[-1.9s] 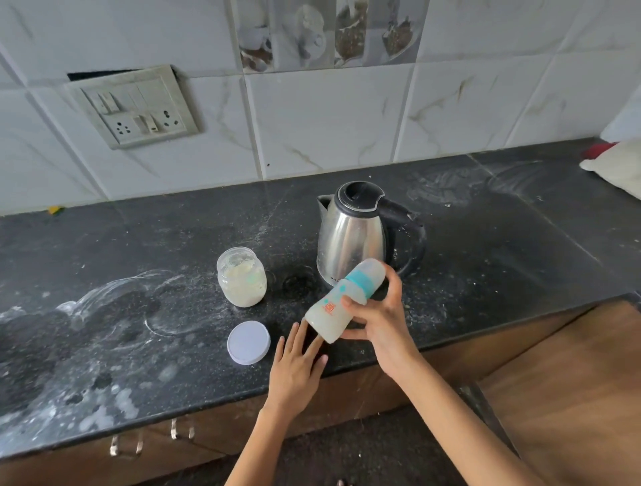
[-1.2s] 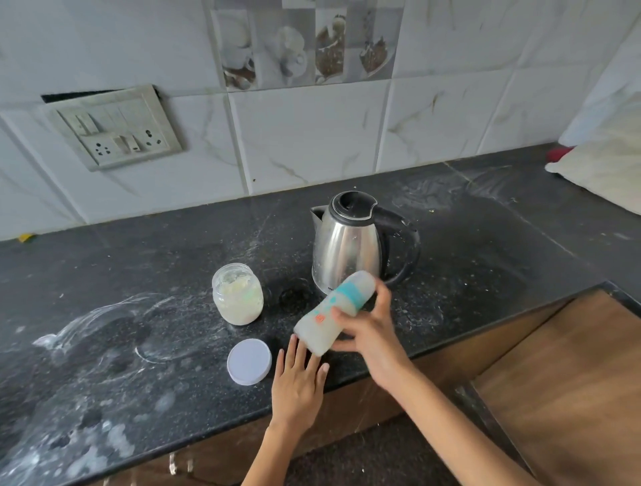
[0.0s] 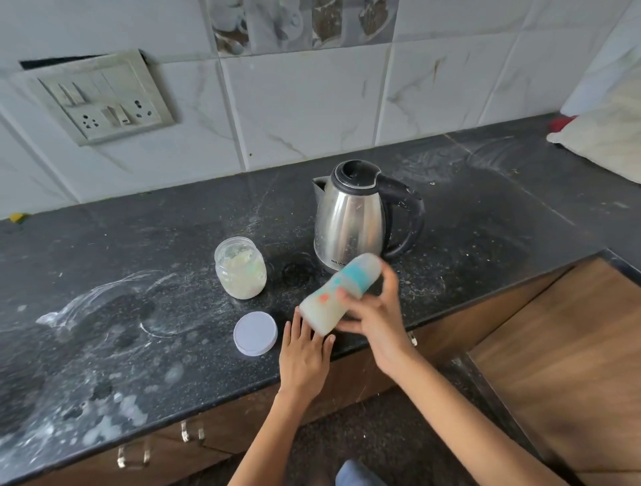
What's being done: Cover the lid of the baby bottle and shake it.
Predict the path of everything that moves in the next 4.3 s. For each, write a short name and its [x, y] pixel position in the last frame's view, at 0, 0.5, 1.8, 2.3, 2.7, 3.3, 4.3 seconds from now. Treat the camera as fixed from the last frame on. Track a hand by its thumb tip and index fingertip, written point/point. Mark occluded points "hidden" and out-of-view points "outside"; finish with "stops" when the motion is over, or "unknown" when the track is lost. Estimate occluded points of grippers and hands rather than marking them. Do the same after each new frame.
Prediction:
baby bottle with blue collar: [340, 294] [317, 310] [346, 288] [334, 296] [348, 283] [343, 289] [347, 279]
left hand: [328, 334]/[321, 316] [347, 334]/[346, 307] [327, 332]/[322, 316] stops
right hand: [337, 295]/[369, 261] [314, 316]/[347, 271] [322, 287]/[361, 234] [331, 284]/[346, 252] [341, 276]/[370, 258] [340, 278]/[372, 262] [340, 273]/[376, 251]

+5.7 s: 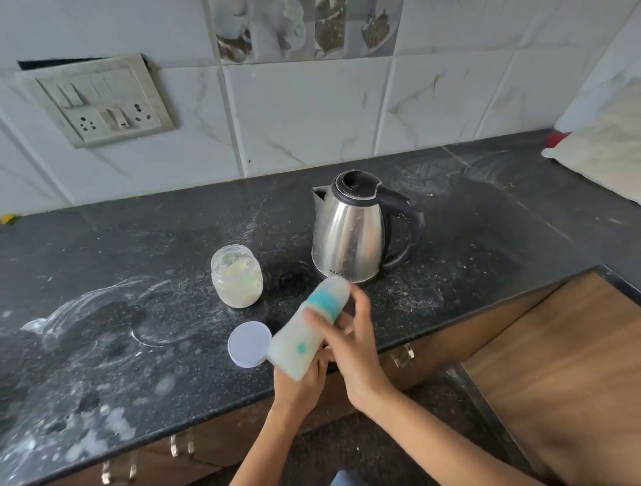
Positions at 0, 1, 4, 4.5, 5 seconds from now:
baby bottle with blue collar: [309, 328] [345, 295] hidden hidden [342, 297]
right hand: [304, 312]/[340, 282] [339, 286]/[377, 260] unknown

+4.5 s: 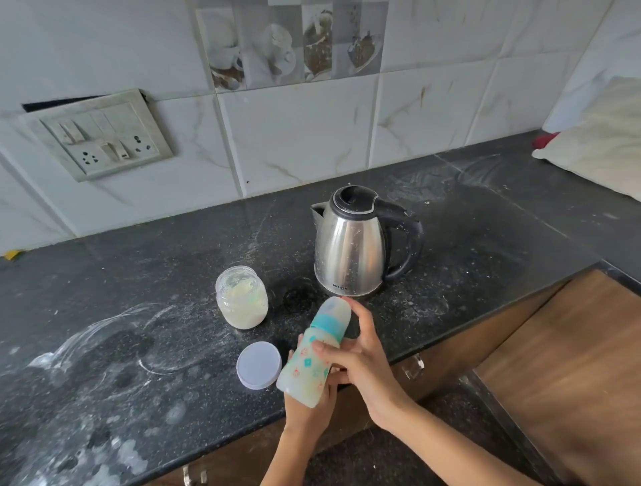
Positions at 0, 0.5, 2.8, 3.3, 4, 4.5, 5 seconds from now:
baby bottle with blue collar: hidden [347, 312] [330, 343] [323, 341] [312, 339] [333, 324] [356, 308]

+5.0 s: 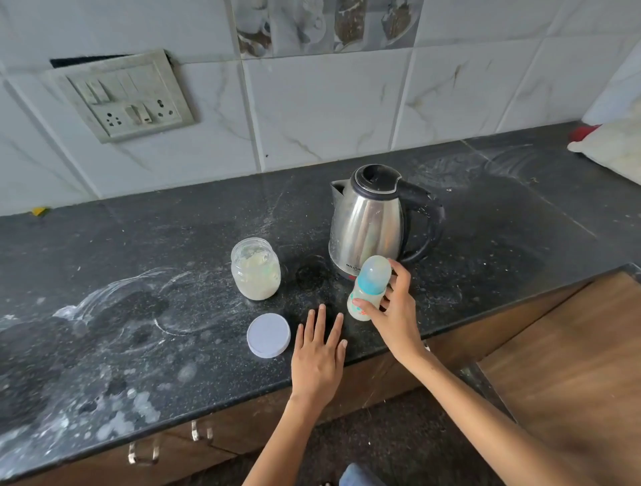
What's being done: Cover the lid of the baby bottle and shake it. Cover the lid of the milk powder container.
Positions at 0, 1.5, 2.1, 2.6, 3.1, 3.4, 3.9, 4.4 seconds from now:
round white lid: [268, 335] [220, 263] [249, 256] [248, 255] [249, 256] [248, 252] [247, 252] [256, 256]
left hand: [341, 340]/[336, 318] [243, 266]/[225, 248] [252, 273]/[260, 249] [256, 272]/[267, 232] [265, 265]/[255, 237] [261, 270]/[263, 243] [258, 272]/[263, 246] [276, 253]/[268, 246]
right hand: [352, 304]/[385, 263] [230, 293]/[262, 248] [235, 296]/[253, 252] [234, 297]/[255, 252] [232, 284]/[252, 251] [237, 291]/[257, 251] [244, 297]/[259, 253] [258, 279]/[261, 258]

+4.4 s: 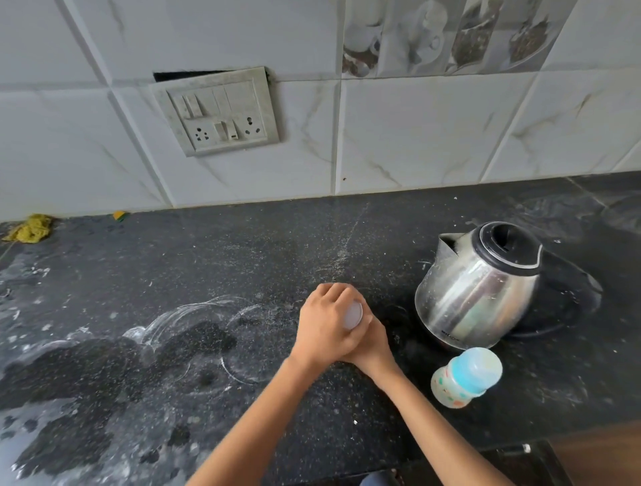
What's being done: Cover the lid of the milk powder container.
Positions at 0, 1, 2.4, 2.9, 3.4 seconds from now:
baby bottle with blue collar: [466, 378] [466, 378] [399, 309] stops
left hand: [366, 311]/[357, 301] [365, 319]/[362, 306] [351, 331]/[348, 297] [347, 325]/[351, 292] [354, 319]/[343, 282]
right hand: [335, 330]/[340, 305] [329, 360]/[334, 311] [382, 328]/[403, 313] [384, 331]/[403, 309] [393, 344]/[418, 318]

